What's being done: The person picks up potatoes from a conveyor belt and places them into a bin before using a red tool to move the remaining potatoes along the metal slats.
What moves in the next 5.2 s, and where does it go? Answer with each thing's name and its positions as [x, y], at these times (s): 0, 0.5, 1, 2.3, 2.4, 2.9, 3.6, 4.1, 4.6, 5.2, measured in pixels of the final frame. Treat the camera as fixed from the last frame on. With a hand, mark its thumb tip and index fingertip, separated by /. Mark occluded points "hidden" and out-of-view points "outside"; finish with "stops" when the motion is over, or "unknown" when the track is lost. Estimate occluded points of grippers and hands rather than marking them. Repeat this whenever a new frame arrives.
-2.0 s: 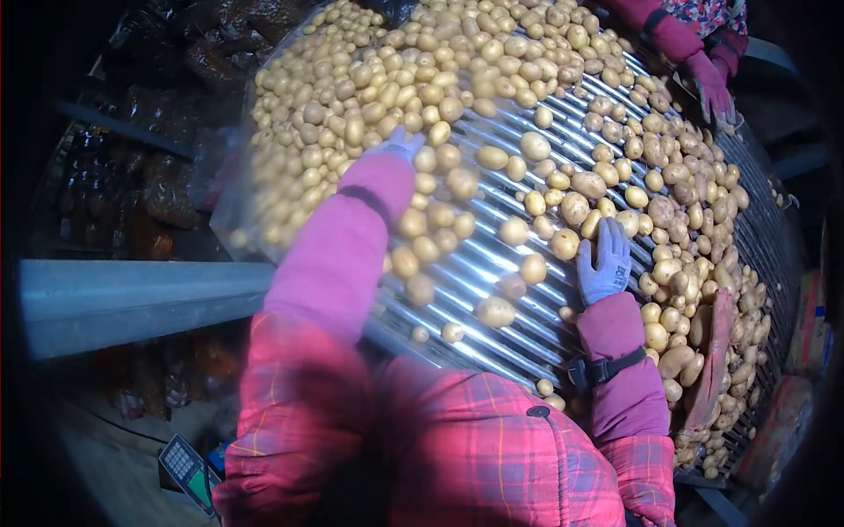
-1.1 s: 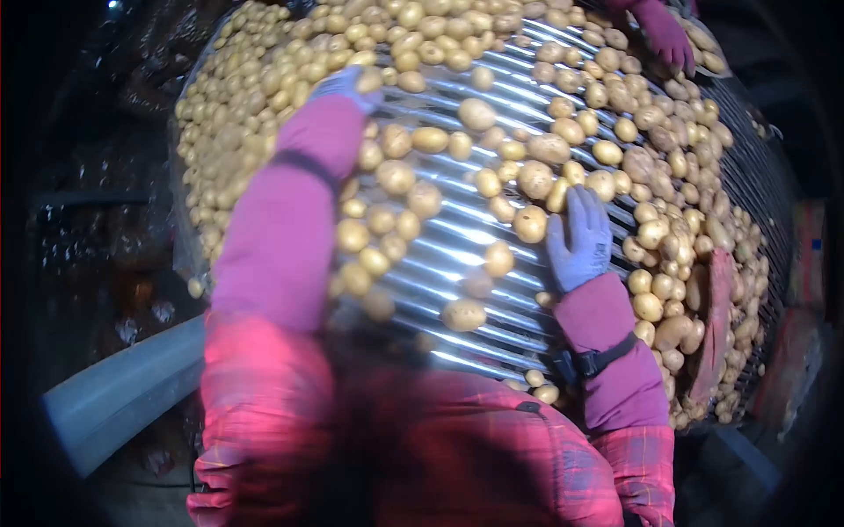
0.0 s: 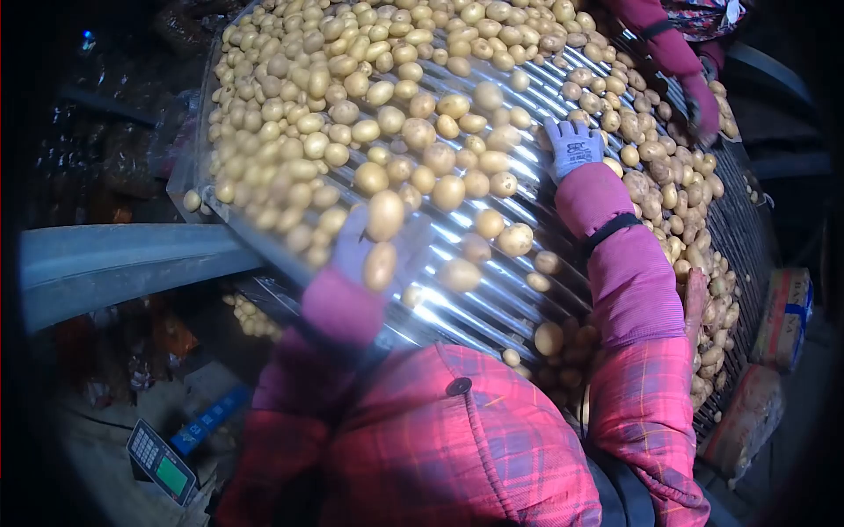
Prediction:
handful of yellow potatoes: [384, 237] [384, 215] [381, 210] [234, 357] [234, 339] hidden hidden hidden hidden hidden
handful of yellow potatoes: hidden hidden hidden hidden hidden [450, 296] [370, 253] [307, 288] hidden hidden
left hand: [354, 209]/[406, 201] [338, 190]/[398, 169] [333, 180]/[390, 171] [240, 354]/[234, 345] [242, 357]/[239, 349] [366, 301]/[390, 282] [349, 226]/[394, 207] [278, 245]/[336, 232] [216, 315]/[225, 306] [371, 185]/[377, 146]
right hand: [546, 157]/[550, 121] [495, 142]/[498, 131] [429, 153]/[418, 130] [418, 298]/[414, 272] [436, 308]/[434, 282] [500, 333]/[511, 300] [443, 220]/[436, 195] [326, 281]/[335, 226] [527, 277]/[553, 237] [530, 307]/[542, 282]

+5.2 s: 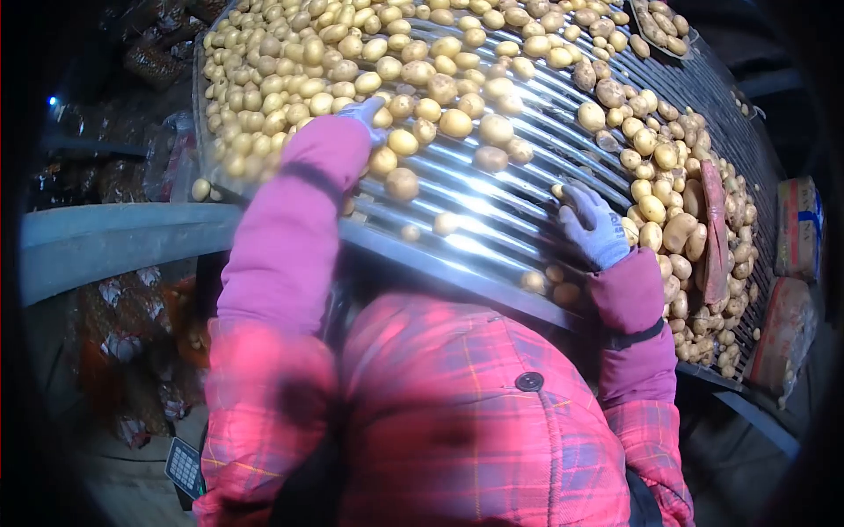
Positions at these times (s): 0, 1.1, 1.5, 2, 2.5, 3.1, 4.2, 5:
oval tan potato: hidden hidden [443, 196] [268, 288] hidden hidden hidden hidden
left hand: [382, 130]/[381, 96] [343, 236]/[343, 207] [407, 177]/[430, 165] [257, 280]/[269, 266] [234, 266]/[243, 252] [315, 203]/[344, 196] [233, 264]/[258, 255] [430, 137]/[429, 131]
right hand: [562, 212]/[568, 187] [483, 173]/[482, 150] [489, 194]/[492, 158] [558, 247]/[562, 204] [548, 230]/[571, 193] [593, 140]/[606, 123] [526, 172]/[520, 156] [484, 124]/[493, 101]

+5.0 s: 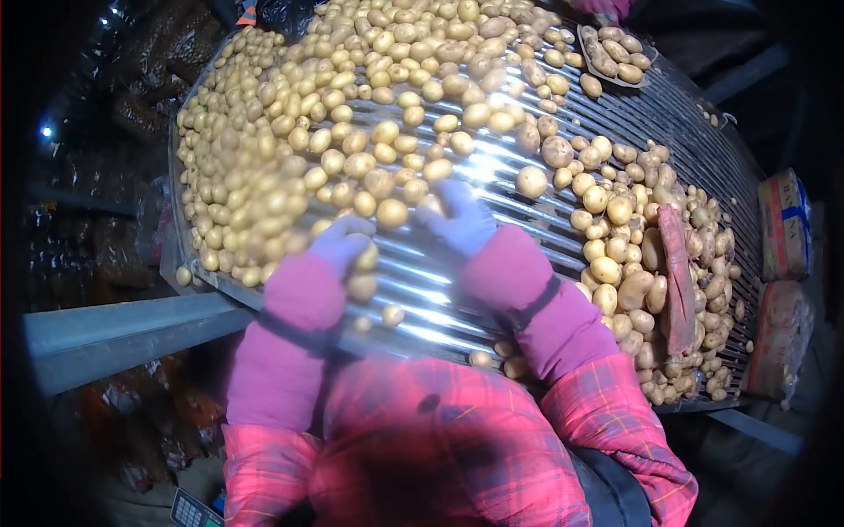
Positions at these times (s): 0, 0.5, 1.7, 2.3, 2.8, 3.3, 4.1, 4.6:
flat red tool: [677, 277] [677, 277] [677, 277] [677, 277] [677, 277] [677, 259] [692, 322] [473, 232]
handful of yellow potatoes: [363, 267] [373, 270] [315, 304] [266, 424] [263, 382] hidden hidden hidden
left hand: [364, 242]/[367, 230] [393, 269]/[391, 258] [289, 284]/[321, 252] [251, 437]/[260, 408] [262, 379]/[255, 367] [369, 326]/[402, 318] [419, 233]/[427, 198] [278, 250]/[250, 213]
right hand: [416, 220]/[425, 192] [479, 125]/[480, 97] [430, 196]/[419, 154] [325, 363]/[300, 334] [350, 360]/[324, 328] [662, 303]/[685, 274] [682, 332]/[704, 312] [461, 226]/[488, 194]

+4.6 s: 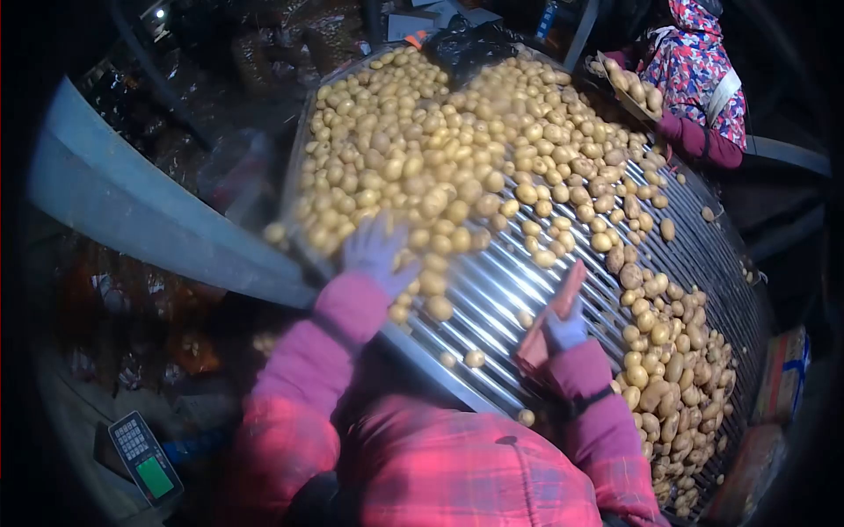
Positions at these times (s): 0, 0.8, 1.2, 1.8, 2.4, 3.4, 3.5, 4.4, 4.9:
flat red tool: [551, 316] [470, 140] [461, 338] [464, 210] [675, 246] [663, 262] [650, 242] [606, 261] [581, 237]
left hand: [416, 264]/[409, 221] [374, 255]/[359, 226] [374, 250]/[356, 226] [366, 247]/[347, 216] [368, 253]/[354, 219] [368, 249]/[359, 219] [370, 247]/[361, 217] [370, 252]/[358, 224] [414, 230]/[411, 202]
right hand: [549, 308]/[574, 291] [460, 142]/[479, 125] [503, 335]/[480, 312] [413, 225]/[405, 214] [666, 266]/[668, 252] [659, 265]/[667, 253] [642, 259]/[650, 245] [607, 254]/[620, 238] [581, 237]/[597, 224]

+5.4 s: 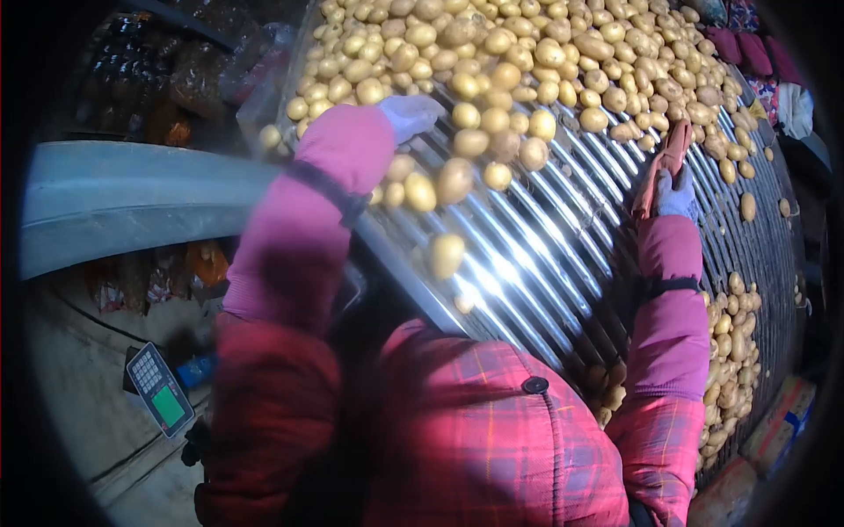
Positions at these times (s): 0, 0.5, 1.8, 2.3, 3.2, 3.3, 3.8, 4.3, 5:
flat red tool: [661, 169] [659, 165] [617, 196] [618, 199] [614, 198] [617, 196] [618, 193] stops
oval yellow potato: [446, 256] [446, 256] [446, 256] [446, 256] [271, 291] hidden hidden hidden hidden
left hand: [440, 118]/[447, 112] [499, 237]/[503, 184] [277, 270]/[308, 262] [452, 239]/[455, 200] [268, 279]/[271, 270] [288, 285]/[295, 276] [432, 42]/[424, 25] [440, 23]/outside [558, 66]/[553, 44]
right hand: [661, 171]/[678, 162] [660, 167]/[678, 161] [613, 206]/[640, 186] [615, 208]/[642, 191] [612, 205]/[641, 188] [612, 206]/[641, 189] stops

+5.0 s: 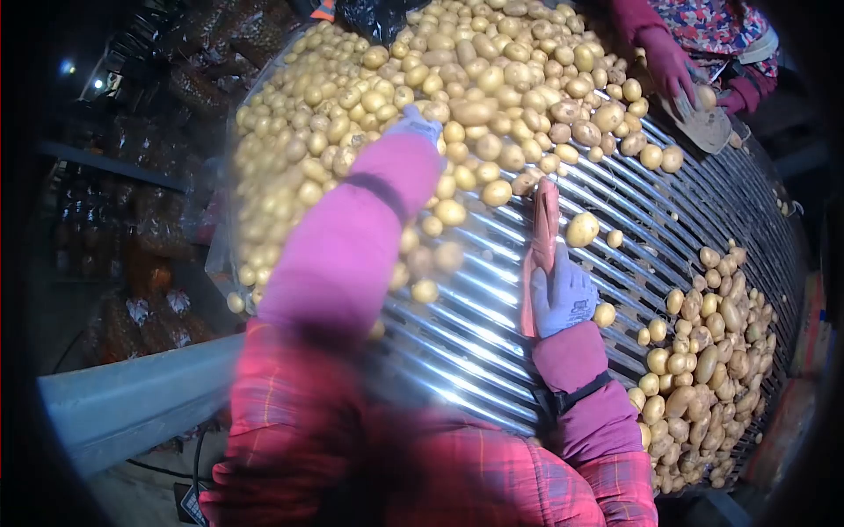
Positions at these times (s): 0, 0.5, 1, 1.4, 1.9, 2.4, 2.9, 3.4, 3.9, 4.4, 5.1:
flat red tool: [541, 250] [537, 259] [537, 261] [537, 264] [539, 255] [539, 252] [592, 247] [502, 260] [559, 307] [565, 297] [557, 305]
handful of yellow potatoes: hidden [351, 277] [290, 421] hidden hidden hidden hidden hidden hidden hidden hidden
handful of yellow potatoes: hidden hidden hidden hidden hidden [482, 121] [433, 356] [425, 331] [408, 344] [447, 298] [480, 266]
left hand: [445, 152]/[435, 129] [291, 262]/[368, 233] [288, 418]/[291, 410] [315, 400]/[326, 374] [466, 146]/[459, 109] [476, 135]/[478, 103] [424, 325]/[452, 329] [417, 309]/[432, 296] [405, 336]/[414, 307] [455, 321]/[442, 284] [482, 266]/[489, 260]
right hand: [539, 277]/[559, 247] [535, 274]/[556, 245] [536, 272]/[559, 243] [536, 275]/[558, 247] [540, 275]/[561, 248] [539, 273]/[552, 251] [605, 256]/[611, 232] [539, 286]/[523, 268] [562, 325]/[570, 292] [567, 314]/[583, 285] [558, 323]/[581, 293]

